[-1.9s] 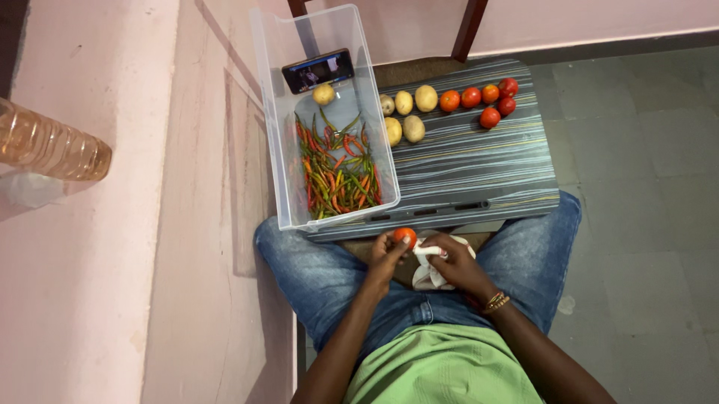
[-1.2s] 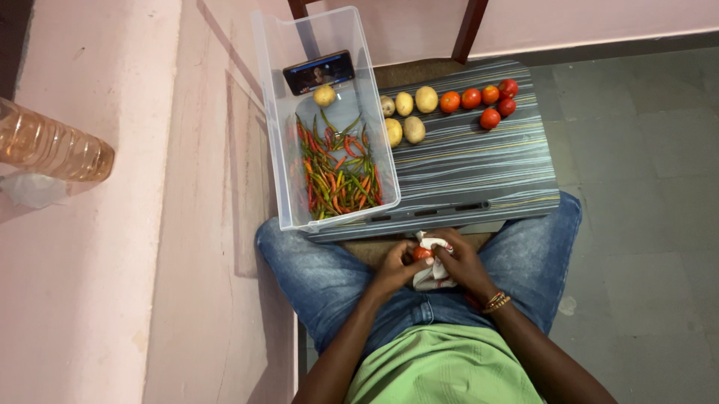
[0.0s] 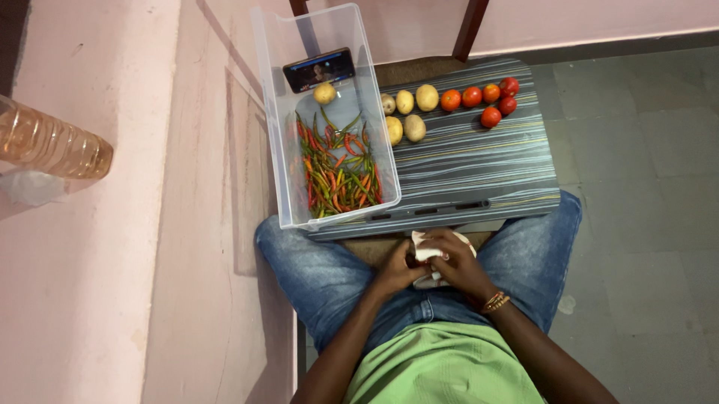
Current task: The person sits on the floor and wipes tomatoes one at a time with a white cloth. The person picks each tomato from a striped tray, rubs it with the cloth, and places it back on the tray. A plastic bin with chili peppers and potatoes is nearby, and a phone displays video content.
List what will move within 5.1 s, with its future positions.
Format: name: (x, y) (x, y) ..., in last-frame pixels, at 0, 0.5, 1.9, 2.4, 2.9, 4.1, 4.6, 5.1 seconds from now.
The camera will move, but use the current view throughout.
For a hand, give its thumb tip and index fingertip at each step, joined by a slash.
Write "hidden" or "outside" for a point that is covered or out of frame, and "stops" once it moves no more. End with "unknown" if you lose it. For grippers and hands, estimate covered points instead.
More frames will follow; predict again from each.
red tomato: (420, 259) (417, 242) (403, 233) (425, 252) (421, 254) (415, 243) (408, 241) (413, 249)
left hand: (432, 270)/(425, 248) (427, 252)/(415, 236) (409, 237)/(403, 232) (434, 266)/(423, 247) (432, 262)/(419, 243) (428, 254)/(413, 234) (418, 246)/(411, 232) (405, 238)/(415, 241)
right hand: (434, 260)/(422, 249) (436, 250)/(427, 234) (430, 254)/(420, 242) (436, 243)/(430, 232) (430, 250)/(420, 236) (429, 240)/(420, 227) (427, 243)/(416, 229) (422, 251)/(413, 231)

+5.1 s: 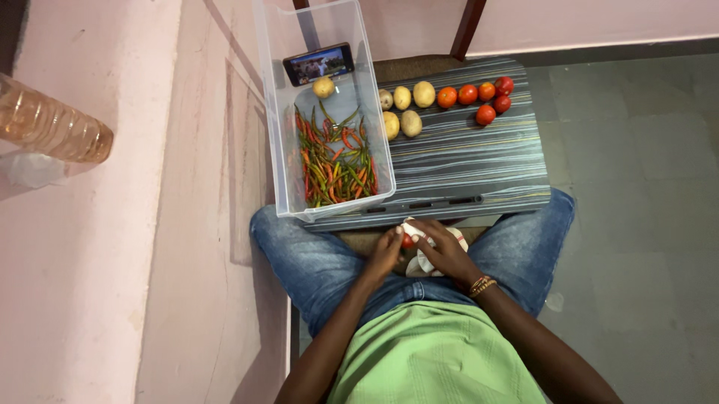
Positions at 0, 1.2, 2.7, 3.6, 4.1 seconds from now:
red tomato: (408, 240) (402, 229) stops
left hand: (400, 230)/(410, 233) (398, 230)/(402, 227) stops

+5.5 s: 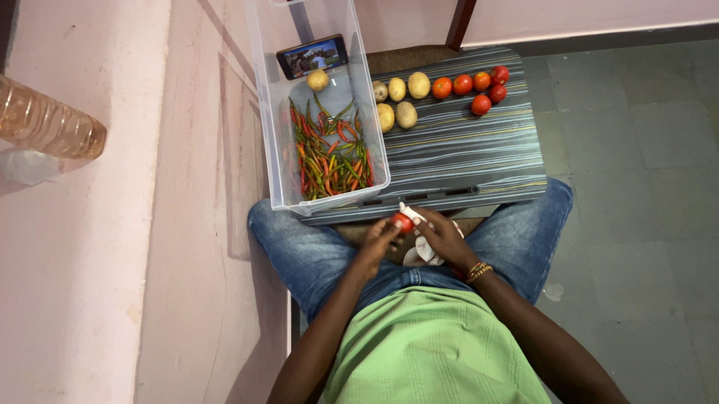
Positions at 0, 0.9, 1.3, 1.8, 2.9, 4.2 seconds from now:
left hand: (399, 225)/(402, 223) (407, 229)/(403, 215) (412, 236)/(403, 220) (408, 231)/(399, 208) stops

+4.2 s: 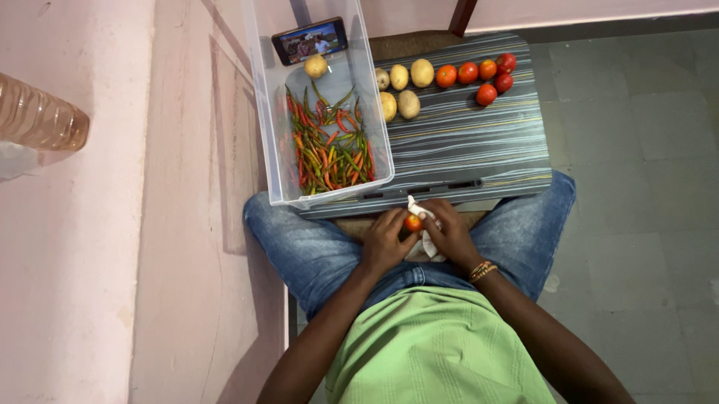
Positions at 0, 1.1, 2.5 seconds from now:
red tomato: (413, 223) (414, 220) (404, 211)
left hand: (417, 233)/(408, 210) (419, 234)/(409, 208) (409, 223)/(397, 200)

